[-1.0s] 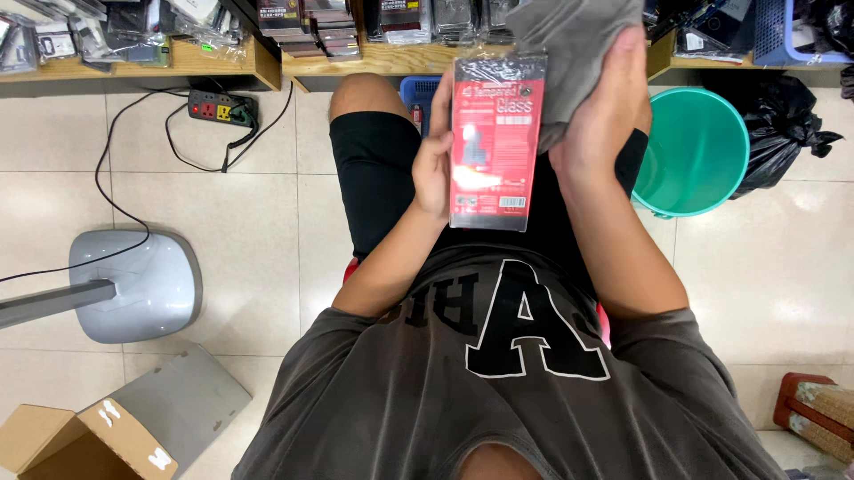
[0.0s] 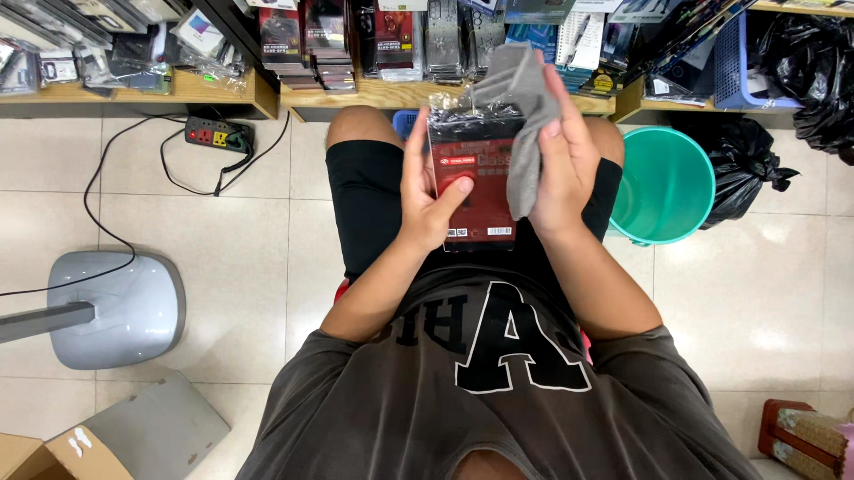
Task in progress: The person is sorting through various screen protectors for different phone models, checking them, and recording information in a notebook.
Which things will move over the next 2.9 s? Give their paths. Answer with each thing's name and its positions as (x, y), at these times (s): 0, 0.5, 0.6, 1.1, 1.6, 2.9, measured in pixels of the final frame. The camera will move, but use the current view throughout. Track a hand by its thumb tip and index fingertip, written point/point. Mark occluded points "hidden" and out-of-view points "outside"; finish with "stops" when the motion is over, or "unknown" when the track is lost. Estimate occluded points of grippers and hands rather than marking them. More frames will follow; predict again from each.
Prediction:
stack of red screen protector packages: (478, 171) (459, 159) (473, 163) (461, 162) (429, 147) (452, 167)
gray cleaning cloth: (523, 113) (496, 175) (514, 152) (503, 131) (441, 179) (471, 180)
left hand: (465, 178)/(419, 115) (446, 165)/(395, 104) (464, 172)/(418, 108) (442, 149)/(437, 109) (382, 134)/(437, 114) (449, 217)/(468, 136)
right hand: (547, 127)/(552, 73) (504, 178)/(515, 129) (523, 157)/(537, 111) (525, 142)/(525, 102) (423, 264)/(423, 203) (492, 219)/(469, 180)

